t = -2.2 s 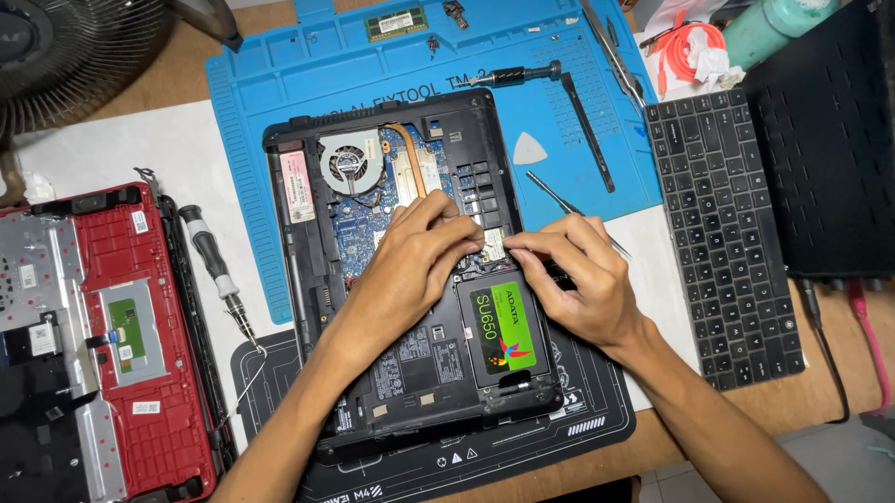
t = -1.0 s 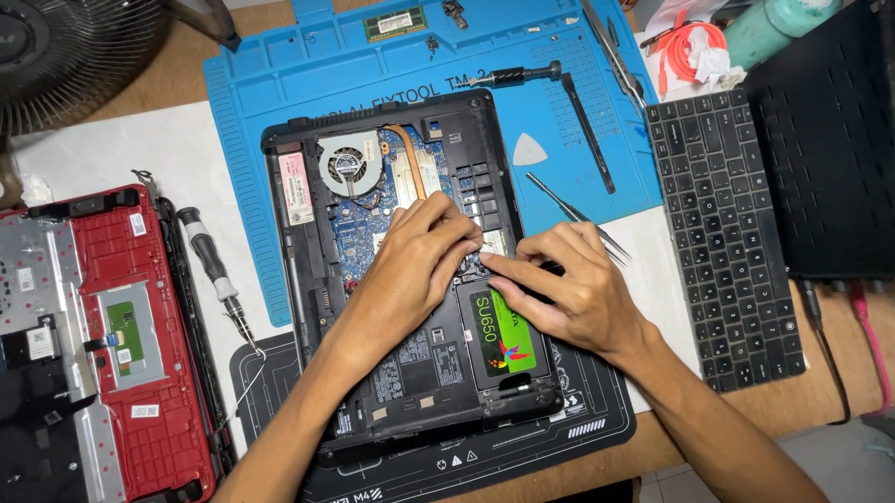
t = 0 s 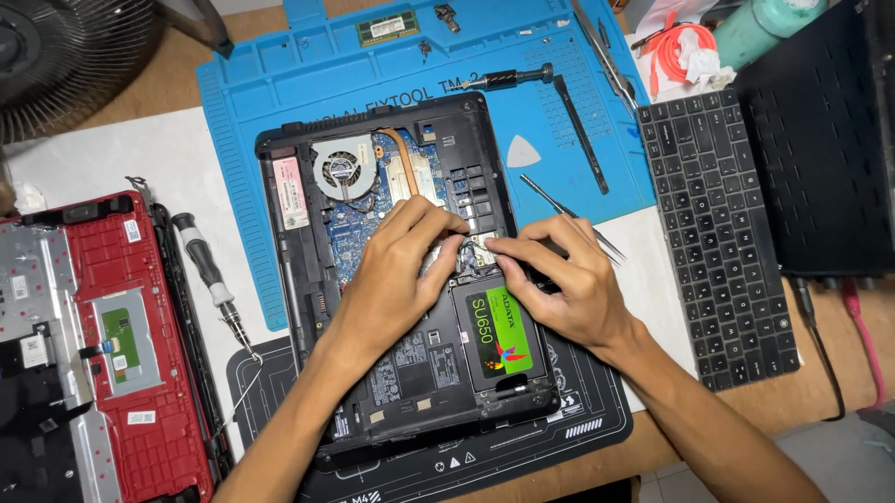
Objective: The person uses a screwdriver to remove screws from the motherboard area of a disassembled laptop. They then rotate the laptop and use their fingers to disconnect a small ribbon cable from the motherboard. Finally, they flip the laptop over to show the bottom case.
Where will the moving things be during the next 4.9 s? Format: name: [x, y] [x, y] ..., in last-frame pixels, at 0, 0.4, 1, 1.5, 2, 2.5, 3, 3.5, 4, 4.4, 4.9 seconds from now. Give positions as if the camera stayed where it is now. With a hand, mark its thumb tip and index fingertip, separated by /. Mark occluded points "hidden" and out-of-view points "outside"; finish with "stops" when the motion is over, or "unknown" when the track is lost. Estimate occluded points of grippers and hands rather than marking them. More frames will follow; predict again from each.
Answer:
left hand: [459, 238]/[470, 233] [463, 243]/[470, 238] [459, 244]/[467, 240] [445, 244]/[463, 248] [443, 246]/[465, 247] [449, 251]/[467, 257] [440, 235]/[460, 246] [434, 235]/[453, 255] [438, 254]/[451, 271] [452, 256]/[452, 269] [446, 245]/[447, 262]
right hand: [502, 257]/[491, 248] [498, 260]/[493, 252] [494, 266]/[484, 245] [488, 270]/[479, 248] [506, 262]/[483, 251] [514, 268]/[487, 262] [491, 273]/[479, 254] [496, 268]/[477, 254] stops

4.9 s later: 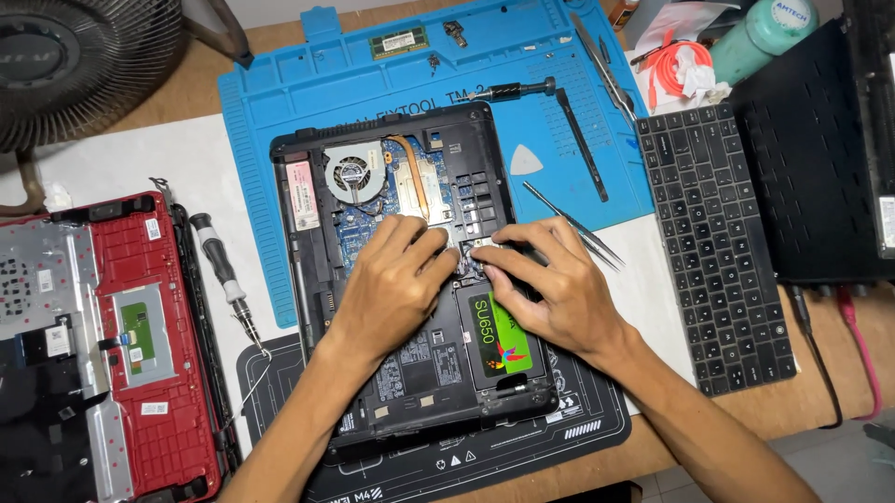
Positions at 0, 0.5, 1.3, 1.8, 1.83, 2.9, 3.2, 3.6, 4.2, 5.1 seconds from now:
left hand: [447, 248]/[448, 264] [442, 244]/[442, 266] [438, 245]/[440, 264] [437, 246]/[440, 267] [437, 246]/[441, 266] [439, 244]/[446, 264] [436, 245]/[447, 265] [431, 249]/[457, 261] [420, 235]/[448, 237] [420, 240]/[451, 236]

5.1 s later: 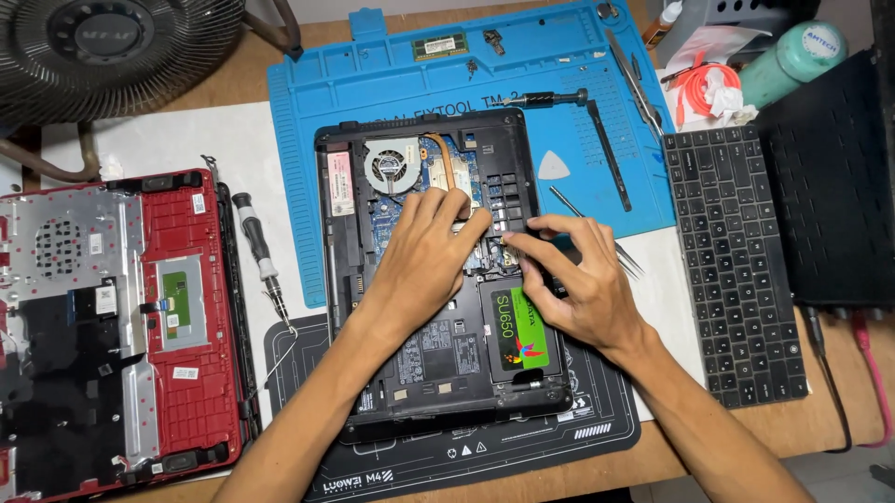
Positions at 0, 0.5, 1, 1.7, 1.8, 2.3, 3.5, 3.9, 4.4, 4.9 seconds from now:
left hand: [451, 232]/[481, 230] [367, 220]/[401, 220] [313, 238]/[319, 188] [323, 251]/[343, 188] [322, 249]/[339, 185] [321, 251]/[334, 201] [320, 251]/[317, 195] [320, 255]/[352, 225] [322, 250]/[312, 185] [361, 222]/[385, 200]
right hand: [526, 259]/[511, 241] [548, 241]/[533, 227] [550, 234]/[539, 218] [546, 233]/[534, 216] [557, 230]/[544, 210] [566, 230]/[549, 216] [555, 232]/[551, 215] [559, 235]/[535, 229] [560, 231]/[552, 209] [580, 235]/[569, 216]

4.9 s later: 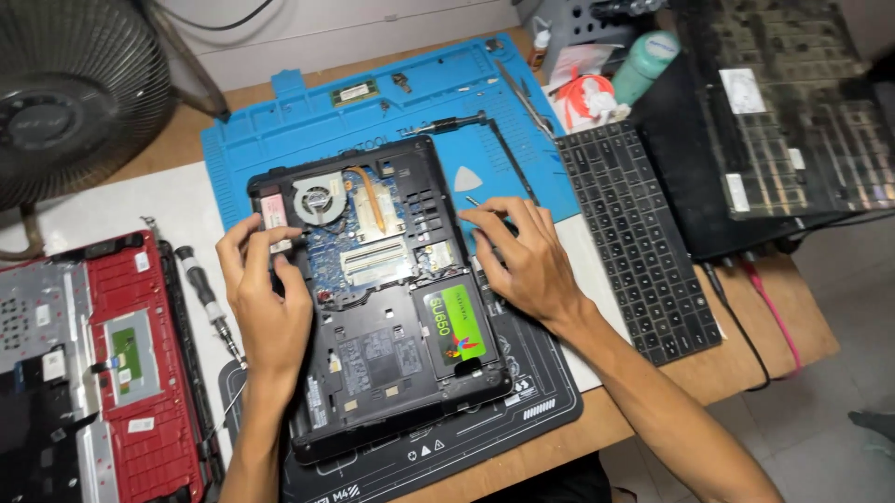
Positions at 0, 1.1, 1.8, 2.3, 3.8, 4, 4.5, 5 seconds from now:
black laptop bottom cover: [794, 106] [861, 99] [434, 252] [388, 290] [375, 286] stops
left hand: [279, 260]/[296, 236] [635, 189]/[648, 156] [341, 280]/[331, 246] [315, 300]/[295, 280] [310, 309]/[272, 268] [307, 306]/[273, 269] [310, 308]/[275, 264] [325, 307]/[274, 262]
right hand: [478, 233]/[463, 218] [864, 221]/[853, 208] [548, 299]/[540, 249] [470, 301]/[469, 254] [462, 298]/[462, 248] [458, 297]/[464, 244] [432, 289]/[432, 234] [431, 289]/[430, 233]

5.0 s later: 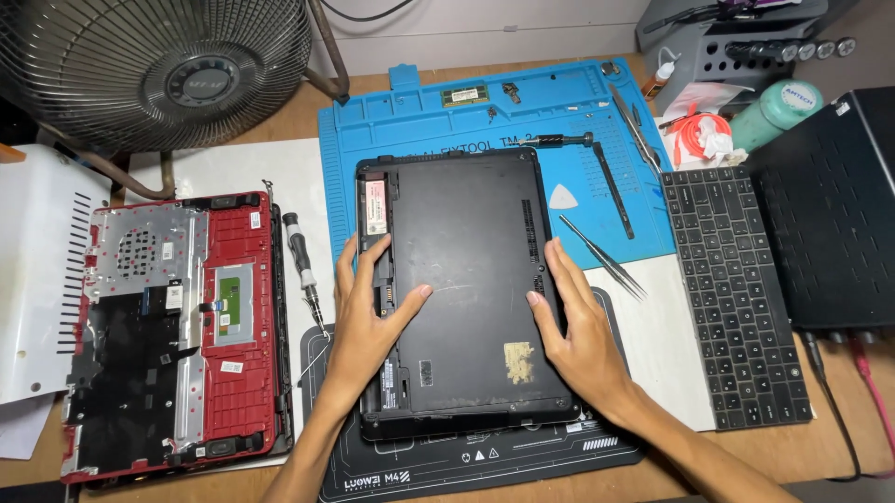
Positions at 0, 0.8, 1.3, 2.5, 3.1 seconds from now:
left hand: [431, 292]/[391, 239] [422, 289]/[392, 242] [421, 291]/[391, 243] [428, 307]/[387, 242] [462, 269]/[425, 246]
right hand: [533, 300]/[544, 246] [593, 345]/[572, 334] [574, 358]/[557, 340] [574, 372]/[571, 320] [567, 333]/[545, 346]

